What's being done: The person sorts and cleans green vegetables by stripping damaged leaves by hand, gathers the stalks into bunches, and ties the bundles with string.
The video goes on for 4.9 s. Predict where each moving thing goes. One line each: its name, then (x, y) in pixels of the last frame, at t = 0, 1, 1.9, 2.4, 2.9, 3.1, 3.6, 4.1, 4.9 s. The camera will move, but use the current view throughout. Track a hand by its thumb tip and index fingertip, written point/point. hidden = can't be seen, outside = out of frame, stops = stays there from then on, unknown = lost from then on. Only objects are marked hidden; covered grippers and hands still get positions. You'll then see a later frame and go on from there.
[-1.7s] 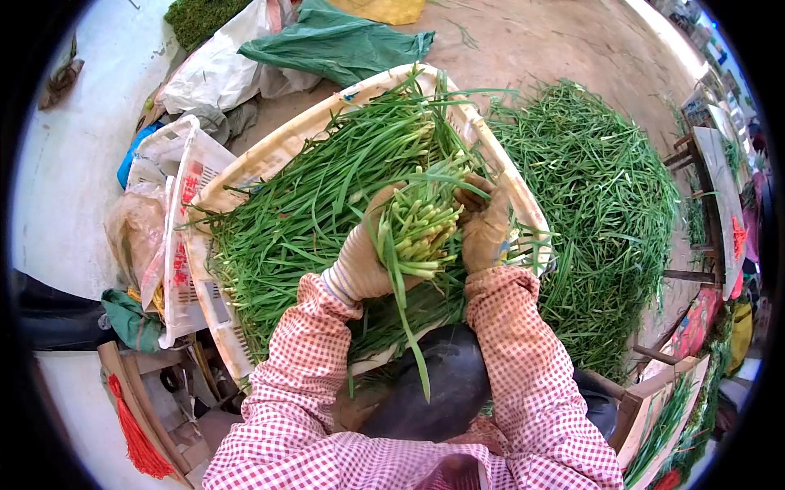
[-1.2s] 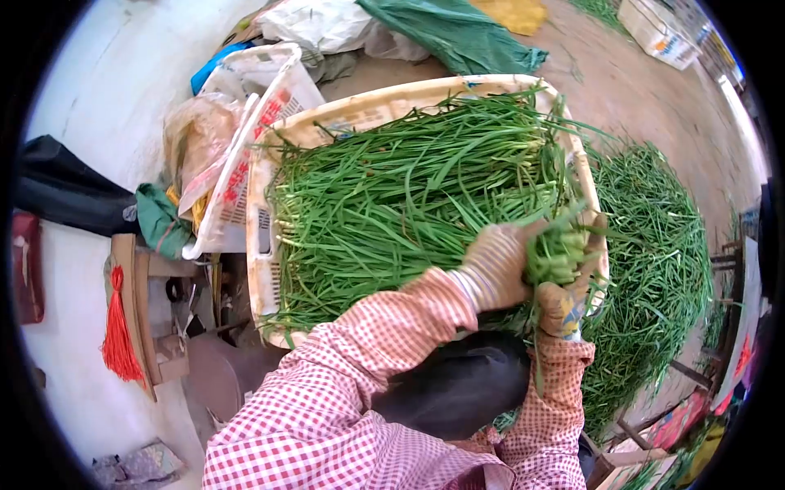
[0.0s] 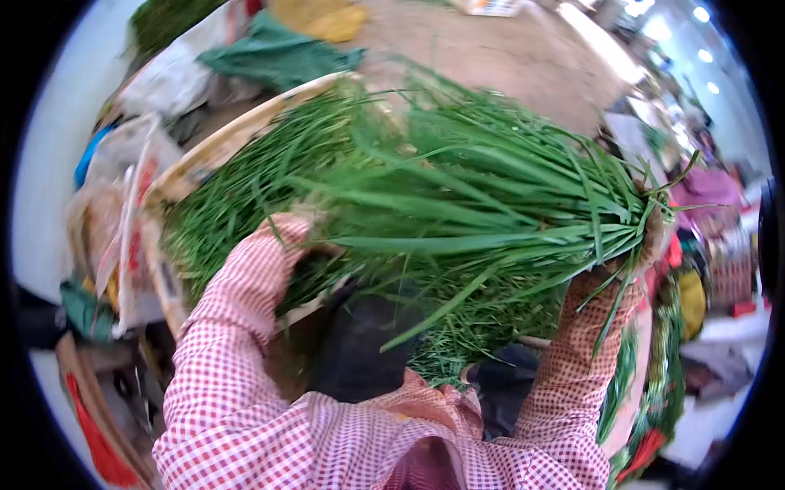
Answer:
bunch of green garlic chives: (503, 196) (531, 333) (614, 269) (576, 314) (512, 293) (513, 315) (508, 334) (460, 371) (448, 358)
left hand: (334, 244)/(346, 210) (530, 297)/(549, 299) (554, 348)/(581, 311) (553, 359)/(572, 326) (498, 333)/(484, 319) (486, 339)/(463, 331) (497, 366)/(500, 352) (414, 432)/(440, 403) (416, 415)/(421, 397)
right hand: (655, 224)/(645, 190) (476, 424)/(466, 426) (616, 290)/(598, 257) (577, 346)/(578, 318) (491, 306)/(491, 297) (520, 316)/(523, 300) (535, 374)/(494, 336) (552, 320)/(534, 310) (479, 350)/(497, 318)

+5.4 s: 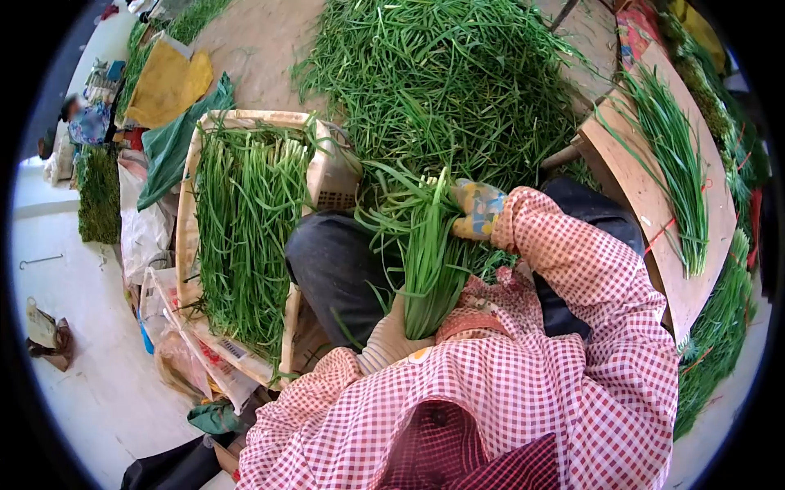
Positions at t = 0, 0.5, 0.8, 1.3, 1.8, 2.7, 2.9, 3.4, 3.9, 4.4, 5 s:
bunch of green garlic chives: (429, 257) (444, 262) (450, 271) (452, 272) (462, 287) (422, 270) (411, 266) (407, 263) (409, 263) (417, 266) (420, 265)
handful of damaged chive leaves: (411, 196) (467, 121) (410, 233) (454, 174) (408, 256) (534, 123) (529, 162) (463, 151) (456, 186) (460, 173) (464, 180)
left hand: (439, 338)/(413, 281) (437, 344)/(417, 285) (439, 344)/(421, 286) (439, 344)/(421, 287) (443, 341)/(428, 287) (411, 360)/(424, 310) (407, 351)/(418, 311) (420, 353)/(416, 309) (419, 351)/(411, 304) (423, 348)/(414, 300) (425, 345)/(413, 306)
right hand: (448, 228)/(444, 194) (484, 131)/(482, 126) (437, 248)/(447, 216) (495, 173)/(488, 161) (441, 253)/(429, 243) (517, 98)/(504, 103) (514, 193)/(492, 146) (485, 185)/(475, 157) (452, 229)/(448, 198) (446, 212)/(449, 202) (440, 206)/(443, 207)

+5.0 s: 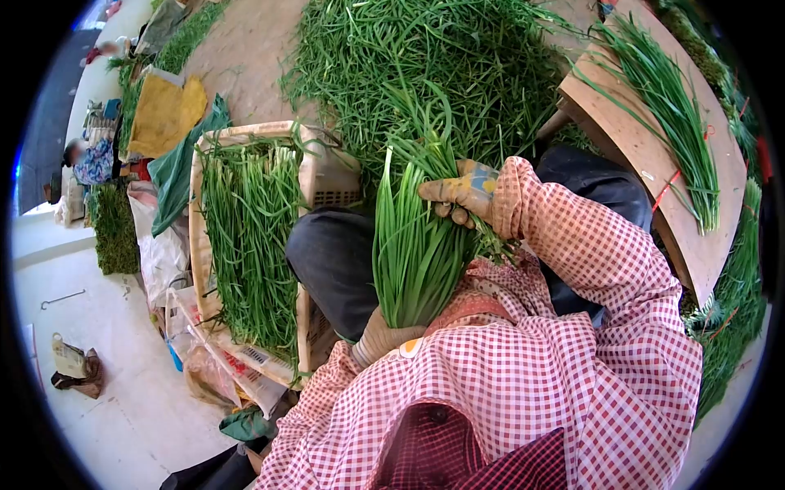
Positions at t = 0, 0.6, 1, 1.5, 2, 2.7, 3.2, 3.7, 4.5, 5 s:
bunch of green garlic chives: (415, 251) (422, 245) (424, 246) (407, 249) (354, 260) (457, 270) (435, 246) (434, 259) (434, 251) (430, 248)
left hand: (428, 331)/(414, 292) (418, 329)/(417, 293) (417, 312)/(421, 284) (409, 327)/(414, 292) (370, 350)/(383, 297) (400, 324)/(393, 252) (425, 298)/(429, 268) (441, 311)/(427, 273) (433, 298)/(415, 265) (429, 300)/(418, 268)
right hand: (418, 188)/(426, 190) (492, 125)/(483, 94) (393, 172)/(402, 175) (429, 186)/(420, 179) (475, 148)/(452, 166) (486, 143)/(427, 149) (450, 160)/(446, 133) (433, 245)/(430, 189) (417, 196)/(423, 198) (428, 205)/(424, 174)

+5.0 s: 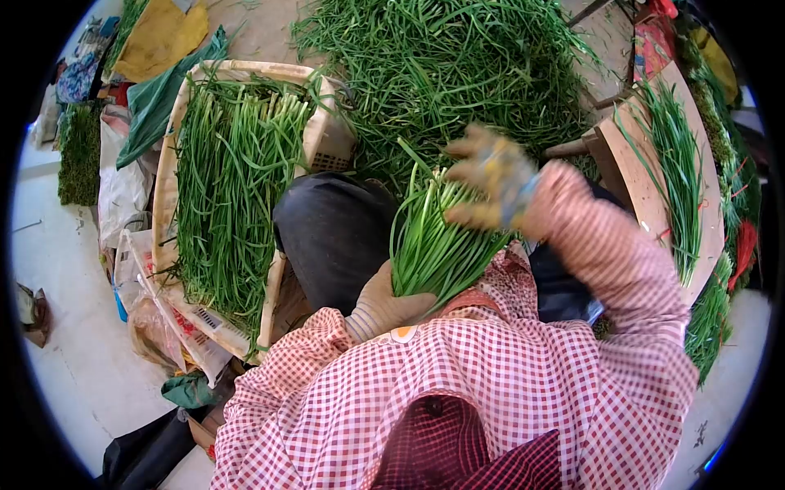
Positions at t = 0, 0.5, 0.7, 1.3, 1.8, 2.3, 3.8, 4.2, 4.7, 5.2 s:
bunch of green garlic chives: (442, 243) (436, 241) (434, 240) (436, 234) (440, 231) (438, 225) (492, 257) (433, 231) (500, 260) (576, 226)
left hand: (434, 296)/(421, 259) (419, 287)/(415, 258) (419, 290)/(416, 263) (430, 291)/(422, 262) (435, 290)/(411, 255) (437, 289)/(420, 251) (499, 335)/(481, 198) (458, 274)/(394, 184) (486, 301)/(469, 218) (516, 297)/(561, 287)
right hand: (460, 200)/(460, 167) (490, 160)/(481, 143) (463, 219)/(461, 174) (459, 227)/(446, 204) (468, 204)/(453, 199) (505, 31)/(512, 15) (508, 150)/(463, 161) (551, 171)/(464, 158) (509, 210)/(506, 164) (570, 132)/(592, 120)

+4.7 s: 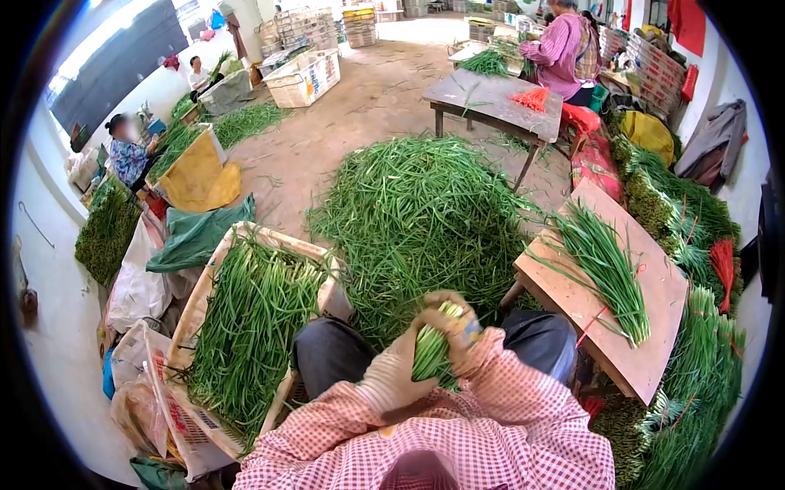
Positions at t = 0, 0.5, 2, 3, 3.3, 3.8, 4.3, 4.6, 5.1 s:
bunch of green garlic chives: (435, 347) (451, 299) (625, 209) (436, 266) (453, 274) (371, 279) (399, 259) (428, 225) (433, 256)
left hand: (434, 378)/(414, 326) (432, 344)/(476, 351) (598, 290)/(589, 238) (440, 271)/(450, 230) (466, 284)/(468, 241) (363, 268)/(369, 236) (438, 284)/(441, 253) (462, 280)/(470, 251) (493, 361)/(497, 332)
right hand: (429, 311)/(431, 292) (432, 258)/(442, 250) (586, 255)/(588, 234) (550, 268)/(514, 251) (549, 300)/(535, 277) (483, 319)/(475, 317) (450, 354)/(473, 275) (464, 316)/(483, 262) (482, 282)/(476, 244)

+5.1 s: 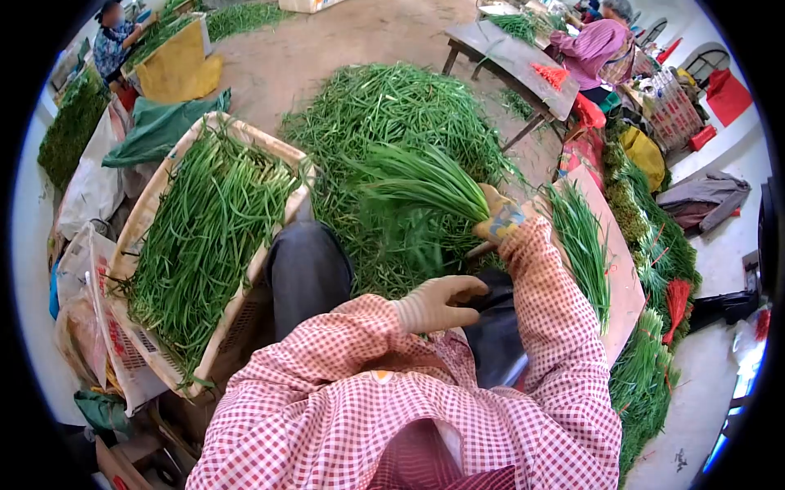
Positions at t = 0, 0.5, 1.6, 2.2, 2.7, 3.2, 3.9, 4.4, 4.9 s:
bunch of green garlic chives: (427, 186) (424, 210) (553, 263) (584, 257) (588, 252) (585, 258) (581, 265) (566, 243) (570, 244)
left hand: (478, 315)/(483, 285) (437, 250)/(425, 221) (548, 221)/(559, 225) (589, 289)/(619, 261) (582, 292)/(606, 280) (578, 295)/(598, 276) (580, 295)/(598, 276) (602, 269)/(605, 256) (576, 291)/(596, 265)
right hand: (474, 228)/(475, 188) (471, 269)/(477, 229) (575, 297)/(563, 293) (592, 318)/(605, 299) (593, 321)/(606, 299) (580, 327)/(590, 303) (541, 394)/(545, 382) (584, 312)/(609, 284) (588, 311)/(606, 288)

